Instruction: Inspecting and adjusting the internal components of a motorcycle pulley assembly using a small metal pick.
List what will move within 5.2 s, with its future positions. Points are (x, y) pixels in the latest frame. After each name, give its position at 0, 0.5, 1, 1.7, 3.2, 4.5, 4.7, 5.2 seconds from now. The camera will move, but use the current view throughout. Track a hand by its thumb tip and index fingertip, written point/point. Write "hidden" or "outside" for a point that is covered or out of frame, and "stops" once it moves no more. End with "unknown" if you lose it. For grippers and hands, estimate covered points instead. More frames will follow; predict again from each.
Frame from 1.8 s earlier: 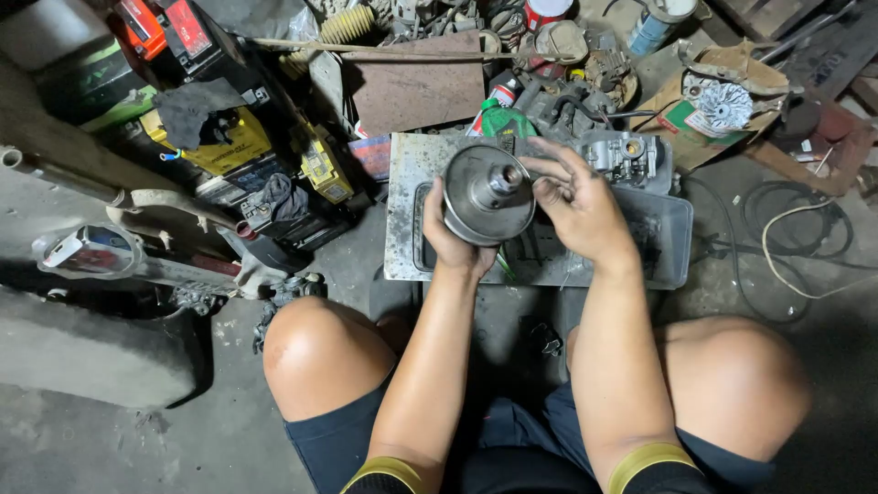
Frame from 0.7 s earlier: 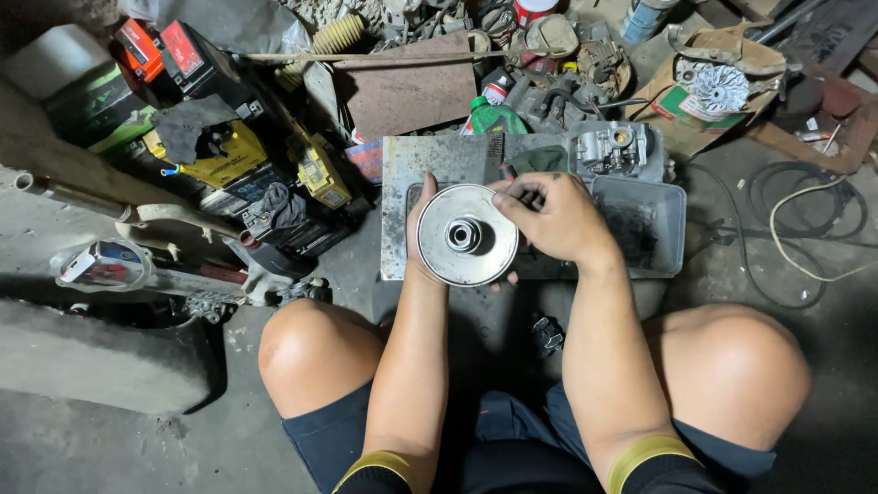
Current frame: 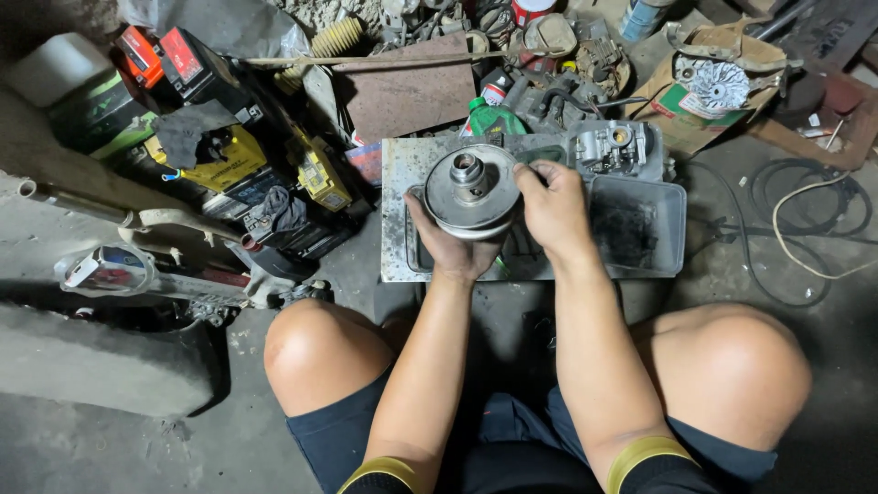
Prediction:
metal pulley half with shaft: (472, 210) (461, 211) (466, 212) (457, 214) (413, 209) (413, 210) (410, 210) (423, 211)
metal pulley half with hollow hub: (472, 187) (461, 186) (467, 187) (458, 189) (410, 185) (411, 187) (410, 186) (427, 189)
green-handled needle-nose pliers: hidden hidden hidden hidden (521, 198) (481, 205) (475, 209) (485, 220)
left hand: (407, 195)/(465, 158) (399, 181)/(448, 155) (405, 178)/(462, 156) (398, 183)/(452, 162) (354, 189)/(412, 163) (359, 192)/(398, 161) (357, 188)/(396, 161) (380, 177)/(418, 165)
right hand: (518, 167)/(514, 186) (449, 228)/(495, 142) (454, 233)/(484, 143) (463, 216)/(499, 131) (533, 211)/(540, 205) (478, 229)/(513, 236) (499, 223)/(498, 236) (506, 229)/(509, 246)

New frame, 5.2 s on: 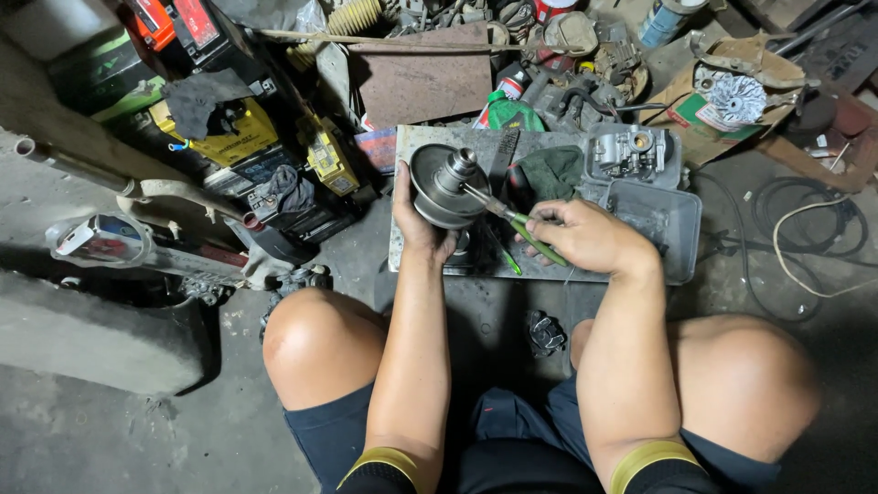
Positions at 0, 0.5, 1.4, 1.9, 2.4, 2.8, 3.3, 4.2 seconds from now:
metal pulley half with shaft: (443, 202) (444, 202) (444, 202) (443, 203) (427, 200) (408, 200) (414, 200) (457, 206)
metal pulley half with hollow hub: (449, 180) (454, 182) (453, 182) (453, 182) (431, 177) (408, 176) (415, 176) (478, 200)
green-handled needle-nose pliers: (509, 215) (510, 216) (511, 213) (510, 213) (521, 211) (504, 215) (507, 222) (516, 170)
left hand: (403, 163)/(441, 155) (407, 163)/(445, 156) (409, 162)/(448, 157) (408, 164)/(446, 159) (383, 173)/(414, 156) (365, 186)/(390, 158) (369, 184)/(394, 155) (424, 171)/(478, 166)
right hand: (530, 226)/(532, 244) (530, 226)/(531, 243) (530, 224)/(528, 241) (530, 225)/(528, 245) (538, 219)/(535, 238) (516, 218)/(514, 231) (508, 218)/(505, 231) (492, 207)/(520, 196)

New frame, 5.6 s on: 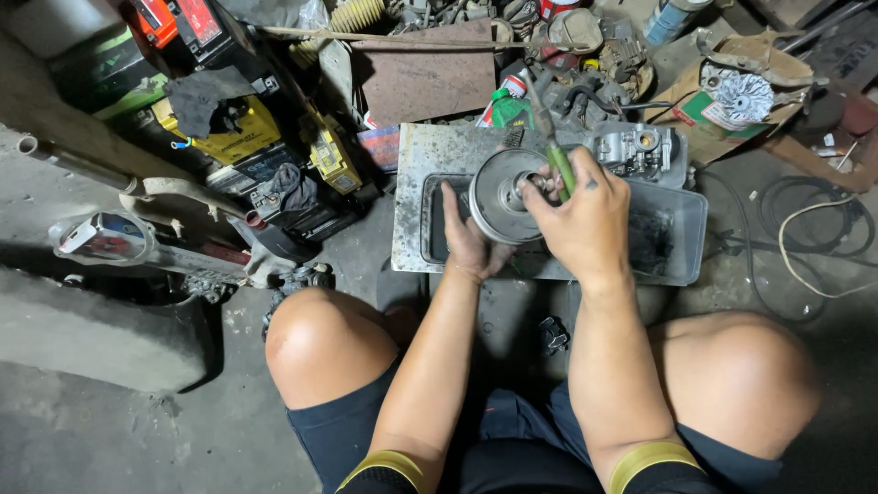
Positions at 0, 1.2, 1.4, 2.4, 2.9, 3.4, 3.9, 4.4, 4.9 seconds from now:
metal pulley half with shaft: (499, 206) (456, 196) (453, 197) (458, 195) (455, 195) (422, 195) (412, 196) (433, 193) (488, 193)
metal pulley half with hollow hub: (514, 195) (461, 174) (458, 173) (470, 178) (467, 178) (423, 170) (412, 173) (434, 174) (488, 187)
green-handled needle-nose pliers: (550, 139) (537, 202) (530, 208) (524, 214) (520, 212) (524, 208) (510, 226) (534, 179) hidden
left hand: (444, 175)/(511, 167) (404, 170)/(465, 158) (402, 171)/(457, 159) (410, 162)/(469, 169) (409, 165)/(466, 170) (379, 186)/(409, 156) (366, 189)/(401, 158) (379, 176)/(432, 155) (412, 161)/(481, 133)
right hand: (529, 183)/(557, 184) (555, 211)/(556, 233) (550, 213)/(550, 234) (546, 215)/(546, 242) (535, 214)/(537, 244) (540, 206)/(539, 231) (505, 212)/(505, 229) (532, 189)/(543, 192) (538, 211)/(557, 191)

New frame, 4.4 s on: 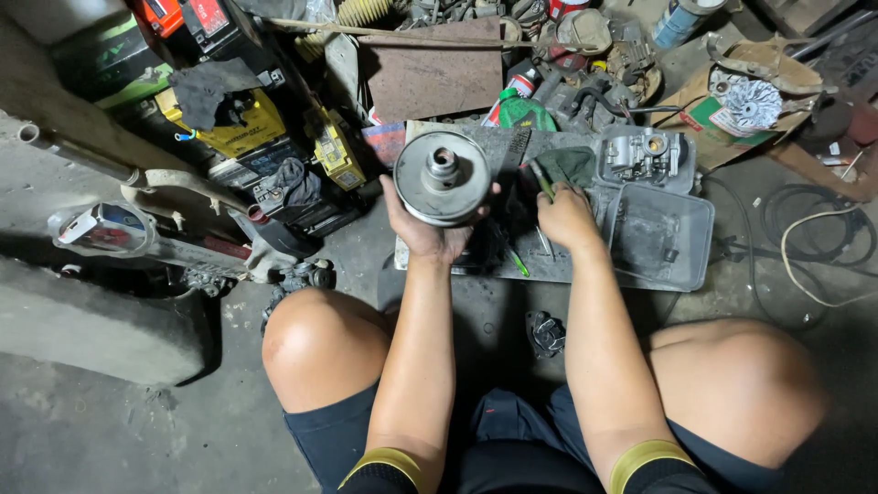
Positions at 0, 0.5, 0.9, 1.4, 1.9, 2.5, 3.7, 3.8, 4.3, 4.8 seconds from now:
metal pulley half with shaft: (440, 192) (497, 194) (497, 190) (497, 192) (494, 192) (504, 199) (491, 189) (493, 188) (456, 175) (462, 183)
metal pulley half with hollow hub: (442, 173) (497, 188) (514, 189) (530, 197) (533, 194) (543, 197) (547, 193) (549, 193) (587, 177) (586, 203)
left hand: (387, 173)/(440, 153) (422, 160)/(492, 133) (447, 170)/(497, 124) (488, 188)/(512, 126) (507, 231)/(501, 129) (526, 258)/(509, 142) (500, 222)/(489, 127) (506, 232)/(491, 134) (445, 210)/(427, 118) (384, 167)/(465, 120)
right hand: (538, 190)/(549, 193) (543, 212)/(562, 193) (602, 149)/(578, 136) (498, 260)/(532, 132) (504, 254)/(537, 135) (540, 209)/(533, 150) (535, 225)/(546, 140) (544, 207)/(544, 143) (630, 174)/(570, 137) (614, 215)/(569, 123)

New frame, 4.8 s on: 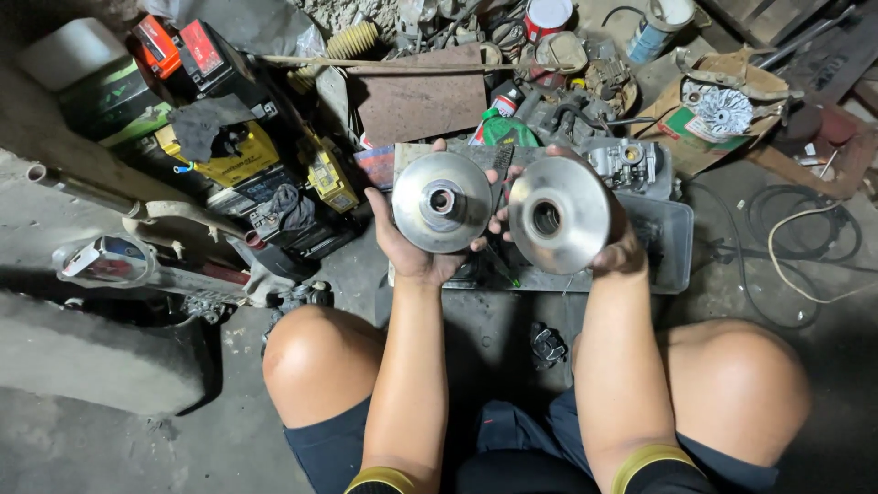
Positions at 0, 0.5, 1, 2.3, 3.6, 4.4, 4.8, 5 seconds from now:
metal pulley half with shaft: (442, 202) (445, 212) (451, 212) (458, 217) (443, 190) (442, 188) (438, 189) (445, 194)
metal pulley half with hollow hub: (558, 214) (577, 227) (571, 223) (577, 219) (528, 187) (533, 181) stops
left hand: (368, 191)/(441, 143) (369, 193)/(449, 145) (372, 195)/(458, 147) (380, 197)/(469, 152) (446, 178)/(406, 143) (493, 195)/(402, 140) (434, 184)/(393, 157) (418, 189)/(402, 160)
right hand: (583, 225)/(539, 141) (583, 252)/(556, 183) (605, 269)/(581, 193) (597, 283)/(591, 203) (502, 239)/(545, 131) (512, 224)/(550, 120) (516, 225)/(577, 118) (529, 222)/(570, 122)

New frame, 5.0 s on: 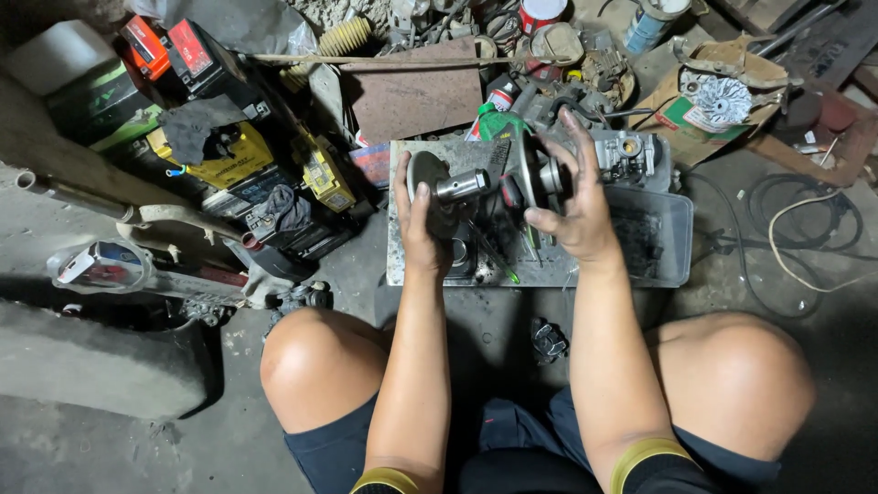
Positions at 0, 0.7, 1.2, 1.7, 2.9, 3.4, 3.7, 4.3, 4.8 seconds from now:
metal pulley half with shaft: (440, 191) (383, 192) (372, 196) (377, 195) (385, 196) stops
metal pulley half with hollow hub: (532, 174) (460, 219) (437, 240) (442, 241) (450, 241) stops
green-handled toothbrush: (508, 269) (508, 269) hidden hidden (505, 276) (480, 226) (479, 222) (481, 221) (479, 210)
left hand: (413, 186)/(396, 157) (353, 188)/(341, 170) (345, 192)/(344, 179) (348, 189)/(344, 175) (351, 190)/(381, 177) (353, 192)/(386, 181) stops
right hand: (525, 218)/(565, 115) (445, 250)/(466, 180) (432, 274)/(431, 208) (435, 273)/(439, 207) (485, 262)/(492, 254) (484, 230)/(487, 224) (483, 228)/(483, 223) (484, 225)/(491, 219) (489, 215)/(489, 209)

